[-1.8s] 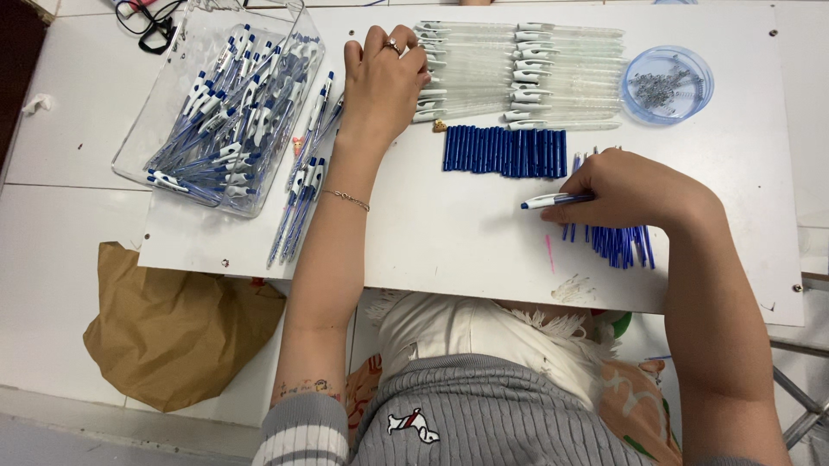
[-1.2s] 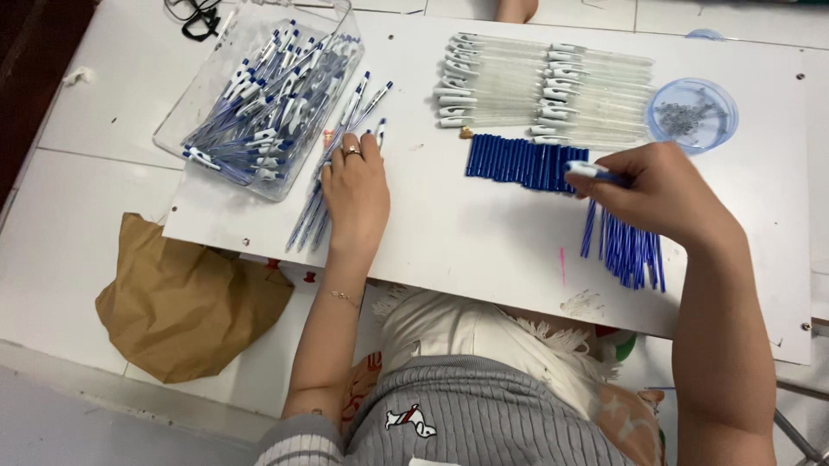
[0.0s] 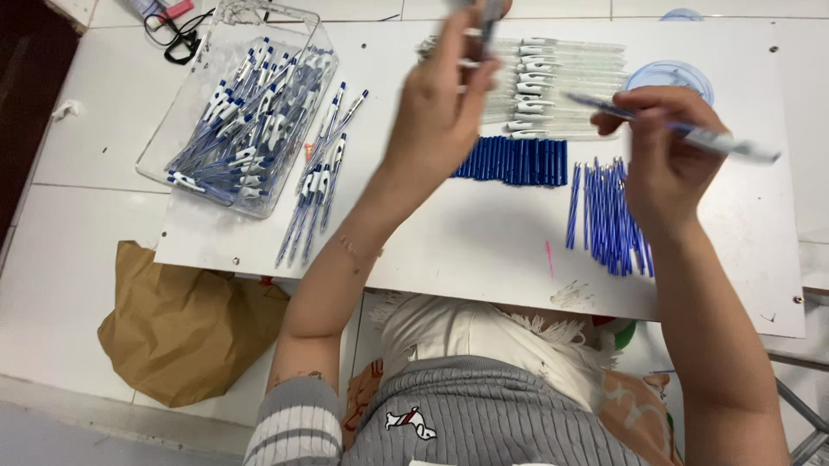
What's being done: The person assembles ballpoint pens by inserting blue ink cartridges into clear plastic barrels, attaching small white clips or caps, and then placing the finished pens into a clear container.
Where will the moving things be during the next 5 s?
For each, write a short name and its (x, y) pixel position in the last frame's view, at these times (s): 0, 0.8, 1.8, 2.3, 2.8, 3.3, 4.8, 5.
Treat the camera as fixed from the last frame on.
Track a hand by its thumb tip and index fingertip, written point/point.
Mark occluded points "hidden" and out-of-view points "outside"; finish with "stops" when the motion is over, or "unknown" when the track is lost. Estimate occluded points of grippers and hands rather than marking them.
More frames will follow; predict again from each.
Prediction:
blue and white ballpoint pen: (674, 127) (611, 161) (577, 130) (556, 124) (659, 119) (779, 87) (675, 80) (662, 58)
clear pen barrel with white clip: (484, 32) (547, 86) (489, 88) (477, 130) (582, 103) (666, 117) (648, 155) (604, 114)
thin blue ink refill: hidden hidden hidden hidden (535, 117) (556, 124) (578, 193) (586, 192)
short blue pen plunger: hidden (565, 41) (566, 143) (564, 165) (564, 162) (564, 162) hidden hidden
left hand: (485, 70)/(480, 29) (547, 129)/(547, 101) (487, 115)/(507, 36) (493, 100)/(499, 71) (525, 118)/(525, 125) (535, 141)/(541, 161) (619, 241)/(562, 234) (622, 243)/(575, 237)
right hand: (652, 108)/(627, 105) (577, 121)/(575, 127) (553, 123)/(563, 123) (537, 127)/(550, 135) (593, 97)/(586, 90) (724, 54)/(692, 78) (653, 67)/(677, 116) (624, 60)/(597, 79)

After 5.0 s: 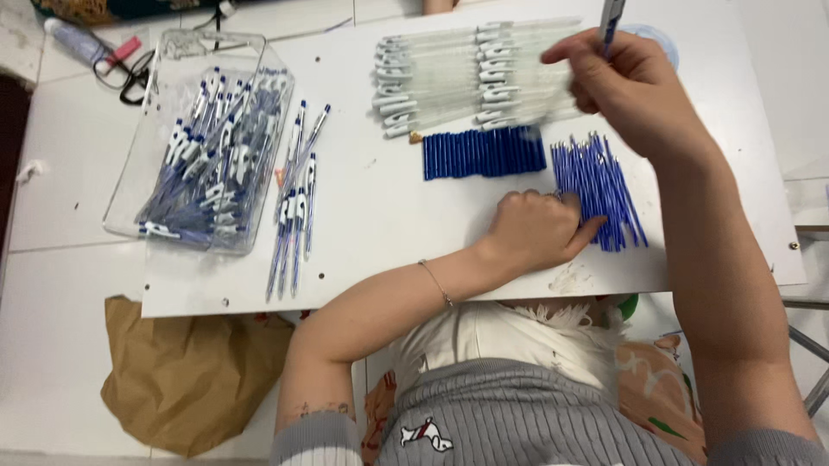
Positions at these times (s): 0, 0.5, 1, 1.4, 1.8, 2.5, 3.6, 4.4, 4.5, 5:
blue and white ballpoint pen: (607, 32) (474, 44) (455, 52) (531, 42) (654, 22) (602, 115) (547, 164) (579, 102) (572, 100) (595, 93)
clear pen barrel with white clip: (560, 97) (469, 62) hidden hidden hidden hidden hidden hidden hidden hidden
clear pen barrel with white clip: (307, 146) (307, 146) (307, 146) (299, 133) (298, 130) (462, 103) (484, 137) (471, 180) (464, 177) (490, 146)
left hand: (602, 220)/(556, 221) (557, 185)/(524, 206) (298, 169)/(300, 161) (308, 163)/(292, 148) (301, 162)/(298, 159) (420, 36)/(437, 35) (469, 79)/(476, 87) (504, 120)/(509, 81) (506, 118)/(511, 85) (508, 118)/(533, 104)
right hand: (570, 40)/(547, 63) (452, 61)/(467, 67) (445, 71)/(446, 66) (494, 47)/(500, 45) (595, 24)/(599, 25) (550, 87)/(527, 96) (491, 132)/(492, 135) (504, 109)/(502, 113) (510, 108)/(516, 121) (534, 83)/(546, 102)

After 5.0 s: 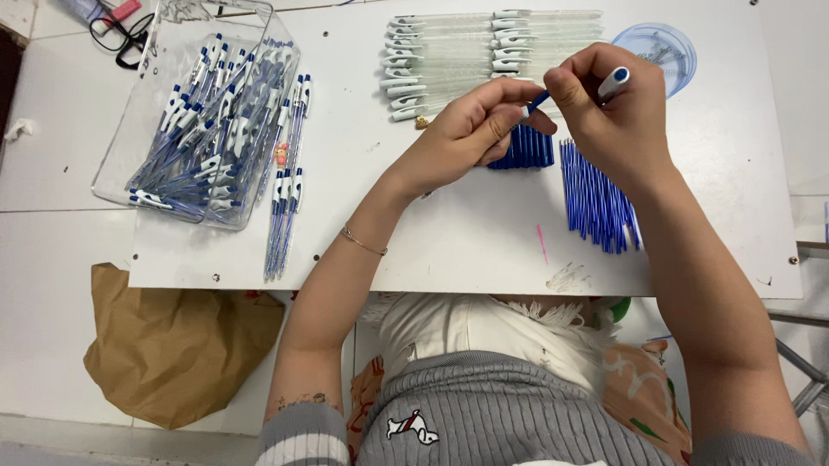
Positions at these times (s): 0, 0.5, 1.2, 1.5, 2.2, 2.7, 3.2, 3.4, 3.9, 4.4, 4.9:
blue and white ballpoint pen: (609, 88) (713, 57) (568, 127) (552, 136) (515, 152) (534, 174) (753, 60) (795, 44) (708, 7) outside (646, 53)
clear pen barrel with white clip: (499, 133) (452, 150) (467, 112) (467, 112) (430, 153) (491, 97) (630, 61) (721, 30) (700, 52) (666, 91) (541, 78)
thin blue ink refill: hidden hidden hidden hidden hidden hidden (548, 122) (558, 107) (563, 121) (572, 170) hidden
short blue pen plunger: (538, 101) (571, 66) (511, 95) (505, 96) (491, 134) (488, 142) hidden hidden hidden hidden hidden
left hand: (519, 106)/(545, 95) (495, 94)/(525, 99) (503, 109)/(501, 127) (506, 107)/(498, 124) (445, 84)/(461, 83) (442, 57)/(454, 42) (529, 139)/(552, 150) (527, 136)/(547, 147) (543, 157)/(558, 139) (608, 210)/(600, 190) (507, 98)/(515, 92)
right hand: (548, 73)/(558, 94) (595, 44)/(604, 46) (502, 121)/(511, 83) (493, 132)/(505, 81) (505, 176)/(489, 97) (487, 150)/(481, 105) outside/(675, 24) outside/(750, 8) (645, 12)/(655, 42) (685, 4)/(665, 25) (554, 67)/(552, 57)

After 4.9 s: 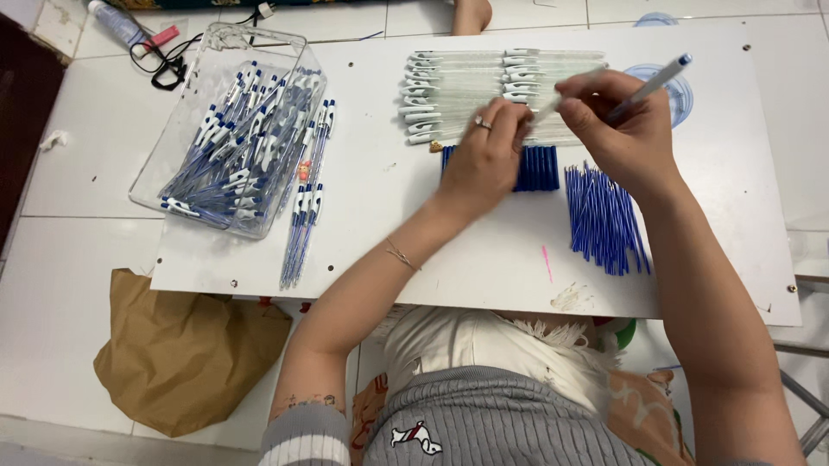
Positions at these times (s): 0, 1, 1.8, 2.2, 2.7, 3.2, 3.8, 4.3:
blue and white ballpoint pen: (644, 91) (605, 95) (628, 82) (652, 112) (620, 127) (678, 65) (650, 101) (629, 103)
clear pen barrel with white clip: (549, 110) (450, 81) hidden hidden hidden hidden hidden hidden
clear pen barrel with white clip: (307, 233) (307, 233) (306, 210) (431, 103) (528, 107) (537, 113) (527, 145) (453, 125)
short blue pen plunger: hidden hidden hidden (440, 70) (540, 41) (562, 71) (574, 102) (547, 126)
left hand: (519, 126)/(525, 121) (402, 108)/(425, 104) (322, 218)/(314, 210) (421, 122)/(427, 93) (535, 112)/(535, 63) (532, 132)/(548, 91) (520, 151)/(563, 106) (480, 94)/(496, 98)
right hand: (562, 100)/(560, 92) (560, 107)/(559, 93) (586, 80)/(562, 119) (617, 100)/(570, 107) (561, 104)/(562, 100) (614, 78)/(588, 84) (588, 87)/(576, 94) (567, 98)/(564, 106)

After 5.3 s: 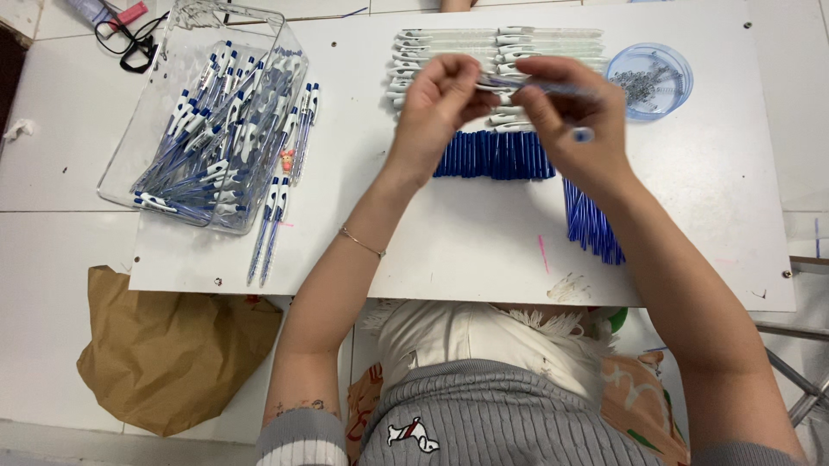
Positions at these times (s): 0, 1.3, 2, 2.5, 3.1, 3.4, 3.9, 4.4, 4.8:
blue and white ballpoint pen: (582, 132) (636, 91) (689, 41) (592, 129) (557, 203) (560, 200) (562, 185) (580, 158) (704, 112)
clear pen barrel with white clip: (525, 85) (654, 51) (678, 51) (565, 59) (443, 60) (449, 55) hidden hidden hidden
clear pen barrel with white clip: hidden (305, 133) (305, 133) (305, 133) (305, 133) (305, 133) (305, 133) (303, 134) (498, 34)
thin blue ink refill: hidden (488, 174) (572, 198) (552, 199) (563, 183) (565, 179) hidden hidden hidden
left hand: (473, 69)/(478, 70) (489, 209)/(476, 225) (606, 237)/(560, 239) (516, 114)/(522, 112) (378, 76)/(405, 65) (383, 76)/(411, 63) (362, 93)/(369, 70) (306, 169)/(305, 148) (464, 85)/(482, 75)
right hand: (518, 94)/(518, 69) (621, 99)/(666, 125) (673, 28)/(649, 57) (549, 115)/(540, 110) (564, 219)/(573, 223) (564, 214)/(565, 216) (572, 192)/(547, 191) (582, 158)/(545, 158) (685, 85)/(593, 102)

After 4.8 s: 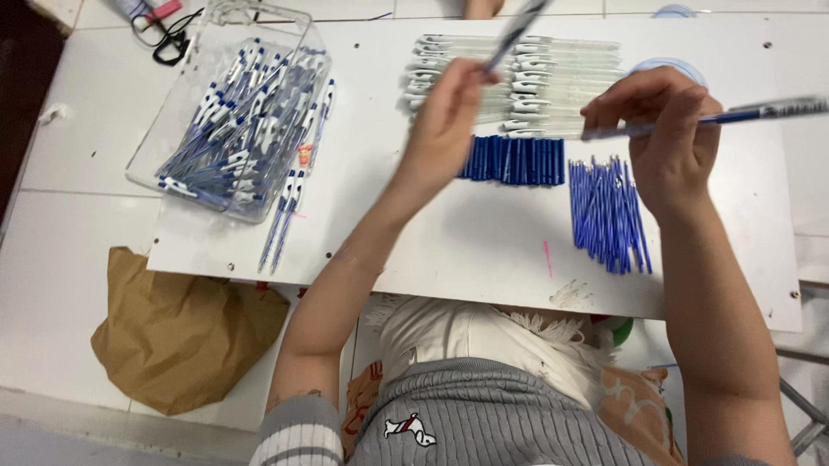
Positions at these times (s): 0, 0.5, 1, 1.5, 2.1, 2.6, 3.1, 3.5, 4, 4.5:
blue and white ballpoint pen: (706, 119) (676, 133) (711, 160) (813, 79) (598, 104) (581, 140) (571, 149) (581, 141) (609, 169) (827, 80)
clear pen barrel with white clip: (510, 39) (593, 68) (591, 67) (606, 110) (474, 39) (496, 43) (499, 49) (503, 73) (537, 103) (686, 75)
short blue pen plunger: hidden (613, 11) (619, 19) (696, 62) (570, 153) (575, 161) (574, 163) (574, 163) hidden hidden
left hand: (476, 87)/(494, 78) (574, 123)/(586, 114) (563, 125)/(568, 123) (558, 140)/(569, 139) (468, 73)/(485, 64) (483, 79)/(499, 73) (487, 83)/(501, 76) (510, 86)/(508, 85) (532, 104)/(505, 45) (558, 138)/(574, 142)
right hand: (686, 91)/(599, 107) (609, 82)/(613, 90) (648, 82)/(625, 97) (759, 10)/(739, 56) (548, 112)/(554, 128) (585, 146)/(557, 133) (578, 153)/(555, 147) (595, 140)/(557, 133) (552, 129)/(555, 117) (784, 12)/(784, 58)

